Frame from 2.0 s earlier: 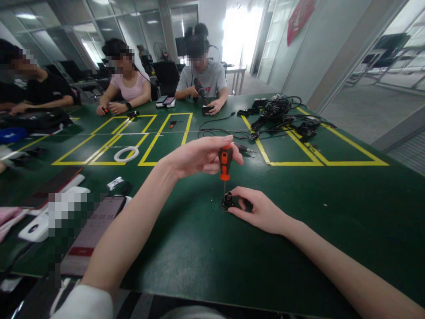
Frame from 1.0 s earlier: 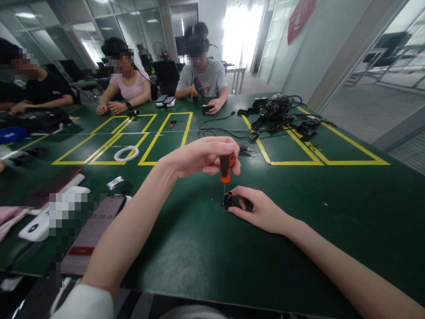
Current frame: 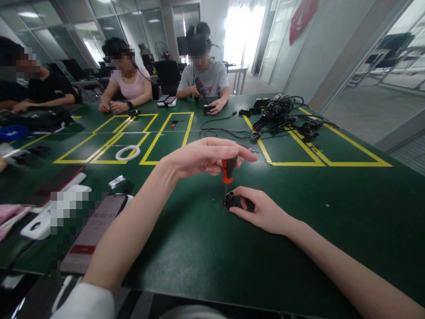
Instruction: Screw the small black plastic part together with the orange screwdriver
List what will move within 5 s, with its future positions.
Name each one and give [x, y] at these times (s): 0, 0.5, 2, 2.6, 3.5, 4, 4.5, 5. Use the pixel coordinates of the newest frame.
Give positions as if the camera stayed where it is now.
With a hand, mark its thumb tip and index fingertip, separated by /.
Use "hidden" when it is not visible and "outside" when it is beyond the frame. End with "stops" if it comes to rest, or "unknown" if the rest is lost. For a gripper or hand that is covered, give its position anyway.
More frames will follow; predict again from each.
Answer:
left hand: [246, 154]/[248, 163] [246, 150]/[242, 156] [244, 161]/[246, 167] [248, 153]/[249, 162] [244, 144]/[238, 165] [247, 137]/[245, 167] [256, 158]/[238, 154] [237, 161]/[238, 163]

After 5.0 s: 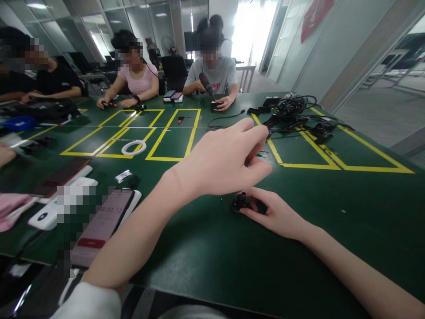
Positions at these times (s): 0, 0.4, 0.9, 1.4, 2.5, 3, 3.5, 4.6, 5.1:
orange and black screwdriver: [248, 166] [251, 165] [254, 164] [246, 174] hidden hidden [214, 232] [242, 166] [253, 164]
small black plastic part: [242, 202] [244, 205] [256, 208] [245, 206] [241, 205] [240, 202] [242, 204] [244, 204] [247, 206]
left hand: [254, 159]/[254, 161] [285, 158]/[300, 164] [259, 168]/[276, 120] [252, 195]/[250, 181] outside unknown

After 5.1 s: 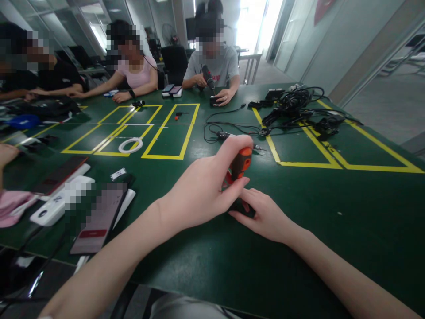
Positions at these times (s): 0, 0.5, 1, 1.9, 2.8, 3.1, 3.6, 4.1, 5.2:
orange and black screwdriver: [240, 167] [250, 168] [245, 172] [230, 166] hidden hidden hidden hidden hidden
small black plastic part: [239, 206] [235, 204] [238, 206] [234, 203] [238, 207] [250, 212] [241, 208] [247, 209] [238, 205]
left hand: [242, 180]/[254, 151] [249, 176]/[262, 158] [253, 185]/[248, 177] [244, 173]/[233, 172] [247, 166]/[263, 171] [246, 176]/[261, 178] [248, 173]/[268, 167] [236, 179]/[271, 171] [240, 171]/[271, 164]

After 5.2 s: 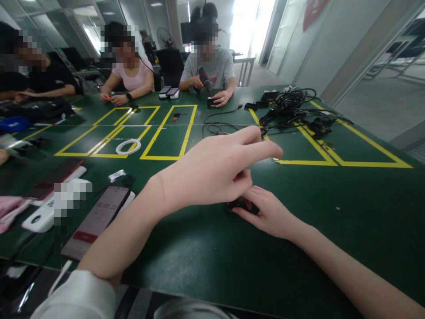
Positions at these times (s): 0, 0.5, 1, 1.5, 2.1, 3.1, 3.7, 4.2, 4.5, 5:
orange and black screwdriver: hidden [239, 175] hidden hidden [240, 170] [240, 166] [235, 170] [231, 176] hidden hidden
left hand: [243, 168]/[273, 160] [247, 170]/[273, 158] [244, 167]/[280, 157] [245, 162]/[277, 150] [256, 149]/[264, 172] [255, 156]/[256, 146] [260, 166]/[249, 157] [270, 143]/[234, 163] [247, 149]/[254, 156] [269, 158]/[266, 163]

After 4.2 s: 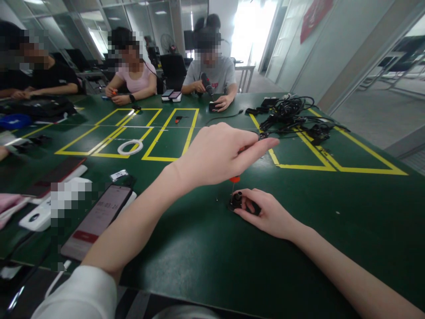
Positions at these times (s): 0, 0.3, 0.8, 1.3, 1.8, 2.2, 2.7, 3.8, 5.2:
orange and black screwdriver: [236, 177] hidden hidden hidden [248, 176] [246, 168] [243, 160] hidden [240, 168]
left hand: [274, 145]/[238, 165] [251, 151]/[258, 158] [272, 160]/[269, 165] [259, 169]/[271, 167] [253, 170]/[280, 166] [250, 166]/[286, 159] [246, 162]/[263, 158] [249, 161]/[271, 154] [245, 169]/[274, 159]
right hand: [236, 208]/[232, 200] [235, 207]/[233, 201] [234, 206]/[235, 204] [235, 206]/[238, 206] [235, 206]/[243, 210] [233, 206]/[241, 206] [235, 208]/[232, 200] stops

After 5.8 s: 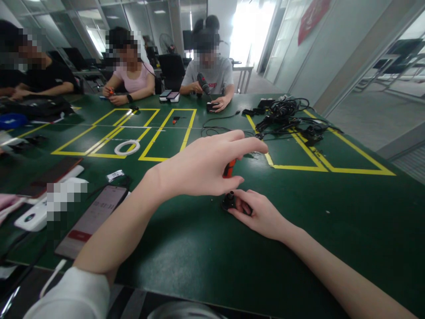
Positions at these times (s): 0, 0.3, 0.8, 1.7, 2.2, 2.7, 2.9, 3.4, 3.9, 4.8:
left hand: [234, 172]/[264, 154] [231, 169]/[261, 160] [225, 176]/[253, 167] [230, 175]/[239, 164] [228, 180]/[247, 165] [228, 178]/[247, 174] [229, 178]/[247, 169] [241, 178]/[240, 164] [238, 181]/[241, 169] [238, 171]/[240, 166]

